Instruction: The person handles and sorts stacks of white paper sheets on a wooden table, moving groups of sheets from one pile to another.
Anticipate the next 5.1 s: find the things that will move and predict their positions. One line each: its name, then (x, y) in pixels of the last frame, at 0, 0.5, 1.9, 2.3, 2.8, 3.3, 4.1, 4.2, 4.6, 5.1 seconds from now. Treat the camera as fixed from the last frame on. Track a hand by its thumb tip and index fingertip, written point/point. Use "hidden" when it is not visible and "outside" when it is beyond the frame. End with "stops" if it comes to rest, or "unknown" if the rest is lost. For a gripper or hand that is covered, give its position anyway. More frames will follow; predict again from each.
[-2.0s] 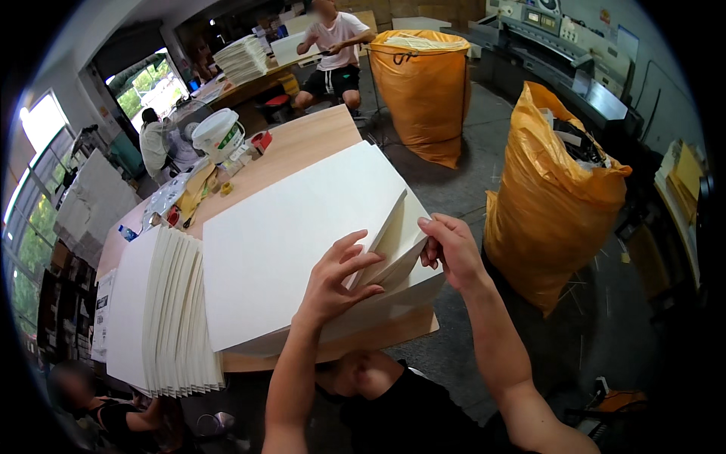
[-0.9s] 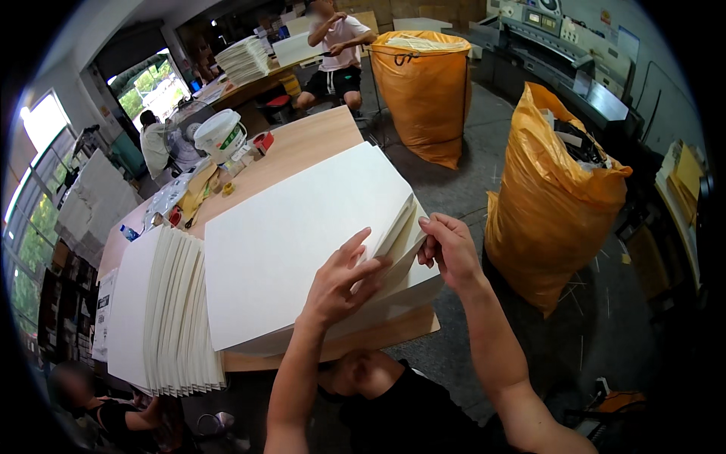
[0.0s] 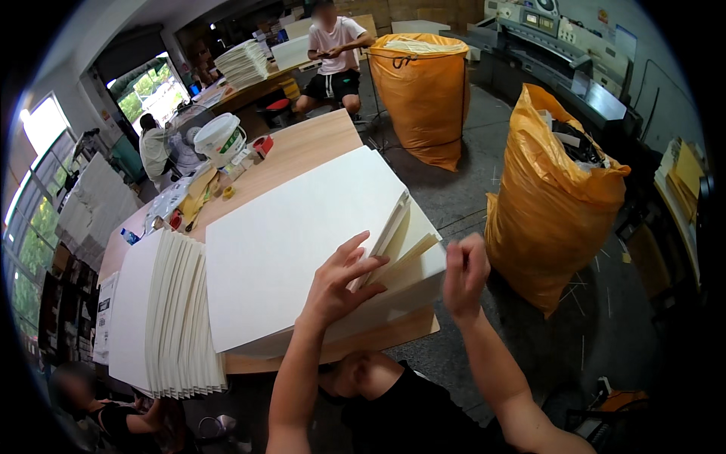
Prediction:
bundle of white paper sheets: (306, 245) (319, 241) (307, 244) (308, 243) (308, 242) (309, 241) (308, 243) (308, 243) (314, 242) (292, 248)
left hand: (380, 289)/(383, 261) (385, 287)/(395, 253) (387, 291)/(390, 261) (380, 274)/(391, 255) (382, 287)/(389, 260) (384, 285)/(393, 263) (385, 288)/(394, 263) (385, 288)/(393, 263) (389, 293)/(410, 263) (226, 339)/(219, 331)
right hand: (442, 243)/(447, 256) (402, 297)/(402, 279) (430, 225)/(432, 250) (421, 233)/(428, 254) (432, 227)/(431, 250) (428, 227)/(431, 249) (434, 230)/(437, 250) (441, 241)/(444, 254) (392, 311)/(391, 286) (382, 313)/(397, 285)

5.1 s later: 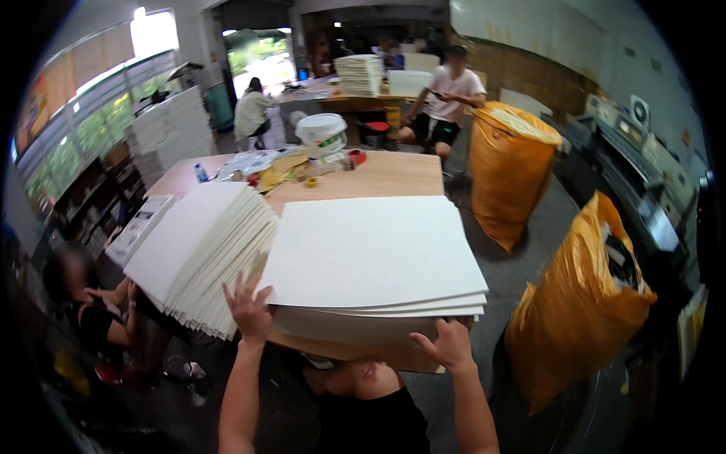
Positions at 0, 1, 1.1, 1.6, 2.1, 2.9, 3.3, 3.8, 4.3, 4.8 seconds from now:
bundle of white paper sheets: (370, 252) (309, 256) (278, 253) (168, 201) (191, 231) (198, 228) stops
left hand: (270, 298)/(267, 288) (280, 340)/(273, 314) (247, 335)/(241, 314) (144, 282)/(146, 271) (151, 286)/(159, 281) (348, 283)/(353, 272) (411, 302)/(418, 298) (420, 317)/(425, 292) (413, 303)/(426, 282) (416, 308)/(426, 290)
right hand: (413, 335)/(433, 319) (418, 310)/(413, 282) (360, 296)/(368, 263) (188, 218)/(197, 204) (212, 243)/(219, 241) (480, 306)/(478, 297) (481, 319)/(487, 332) (481, 278)/(480, 297) (468, 278)/(470, 296) (476, 275)/(472, 293)

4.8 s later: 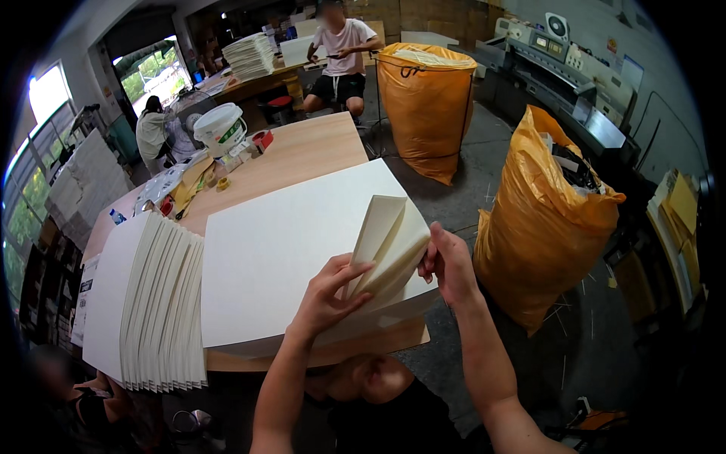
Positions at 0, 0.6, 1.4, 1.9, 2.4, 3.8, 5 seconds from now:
left hand: (367, 292)/(370, 268) (366, 289)/(373, 268) (374, 305)/(389, 277) (377, 294)/(384, 255) (370, 285)/(379, 273) (367, 282)/(379, 267) (375, 300)/(383, 274)
right hand: (425, 231)/(427, 254) (422, 233)/(429, 255) (393, 315)/(389, 294) (442, 276)/(452, 281) (426, 240)/(435, 262) (417, 238)/(424, 259) (412, 294)/(418, 286)

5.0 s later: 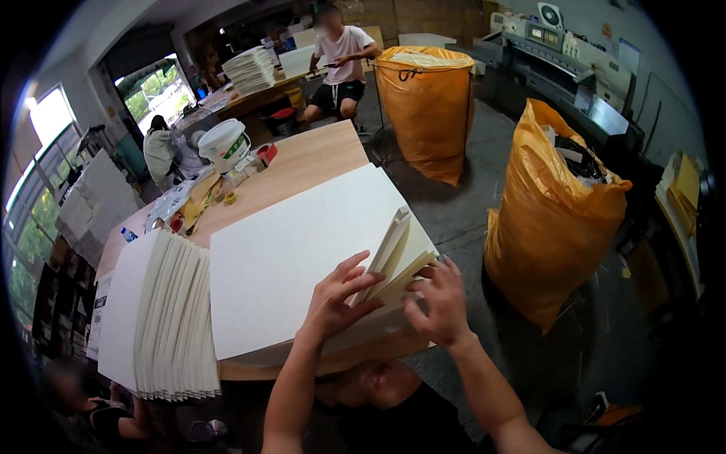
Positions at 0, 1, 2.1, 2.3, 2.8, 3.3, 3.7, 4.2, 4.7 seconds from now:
left hand: (378, 306)/(384, 280) (379, 290)/(401, 278) (380, 295)/(396, 276) (378, 292)/(395, 281) (384, 304)/(393, 280) (382, 304)/(393, 282) (380, 293)/(393, 278) (383, 305)/(393, 281) (396, 309)/(419, 283)
right hand: (414, 299)/(421, 291) (431, 259)/(442, 277) (445, 244)/(442, 271) (426, 257)/(430, 277) (433, 249)/(434, 272) (430, 247)/(430, 268) (427, 257)/(429, 277) (433, 249)/(433, 270) (397, 325)/(396, 297)

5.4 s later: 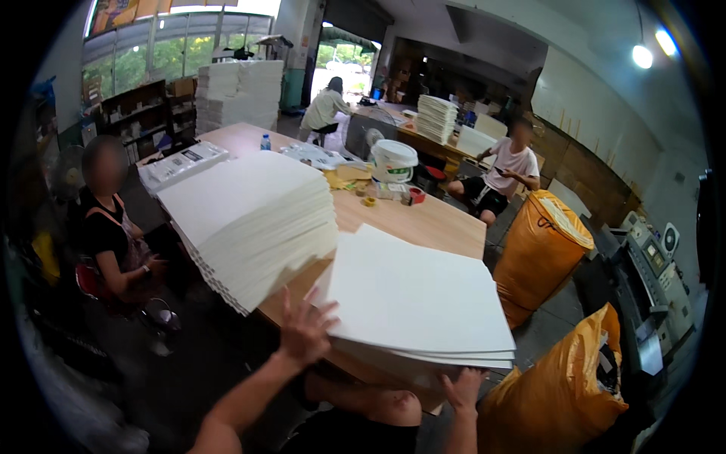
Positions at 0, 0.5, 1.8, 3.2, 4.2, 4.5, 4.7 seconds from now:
bundle of white paper sheets: (417, 301) (416, 304) (238, 186) stops
thick stack of white paper: (403, 335) (403, 335) (403, 335) (410, 303) stops
left hand: (323, 327)/(331, 322) (343, 329)/(352, 325) (175, 223)/(181, 222) (303, 291)/(308, 290) (302, 292)/(309, 278) (292, 284)/(306, 277) (294, 282)/(305, 277)
right hand: (438, 374)/(459, 360) (443, 374)/(456, 361) (251, 195)/(256, 198) (401, 424)/(399, 429) (491, 371)/(481, 362) stops

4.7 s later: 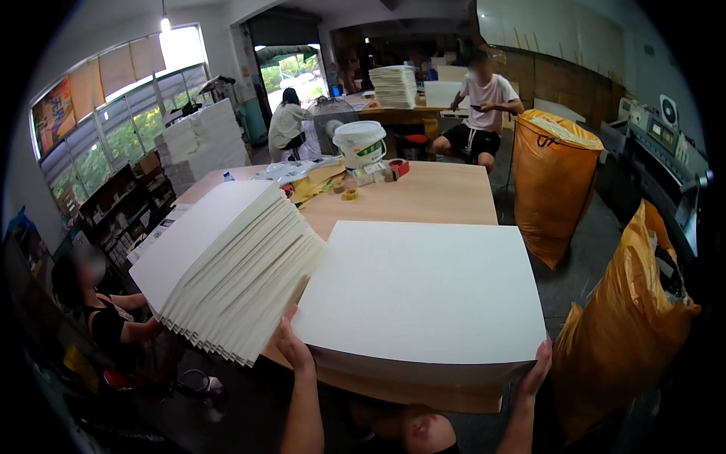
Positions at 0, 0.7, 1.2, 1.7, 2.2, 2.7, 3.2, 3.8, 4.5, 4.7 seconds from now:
thick stack of white paper: (423, 295) (418, 300) (407, 300) (424, 316) stops
bundle of white paper sheets: hidden hidden hidden hidden (419, 292) (436, 297) stops
left hand: (280, 318)/(294, 306) (308, 335)/(313, 324) (298, 343)/(299, 331) (470, 334)/(471, 329) (473, 344)/(479, 335) (472, 364)/(479, 334) (472, 351)/(484, 333) (471, 351)/(486, 333) (472, 361)/(488, 338) (470, 359)/(485, 333)
right hand: (546, 344)/(536, 332) (544, 346)/(526, 337) (535, 349)/(522, 340) (561, 347)/(543, 349) (546, 326)/(550, 346) (551, 303)/(550, 325) (542, 301)/(540, 321) (547, 298)/(544, 322) (549, 299)/(546, 325) (532, 337)/(532, 346)

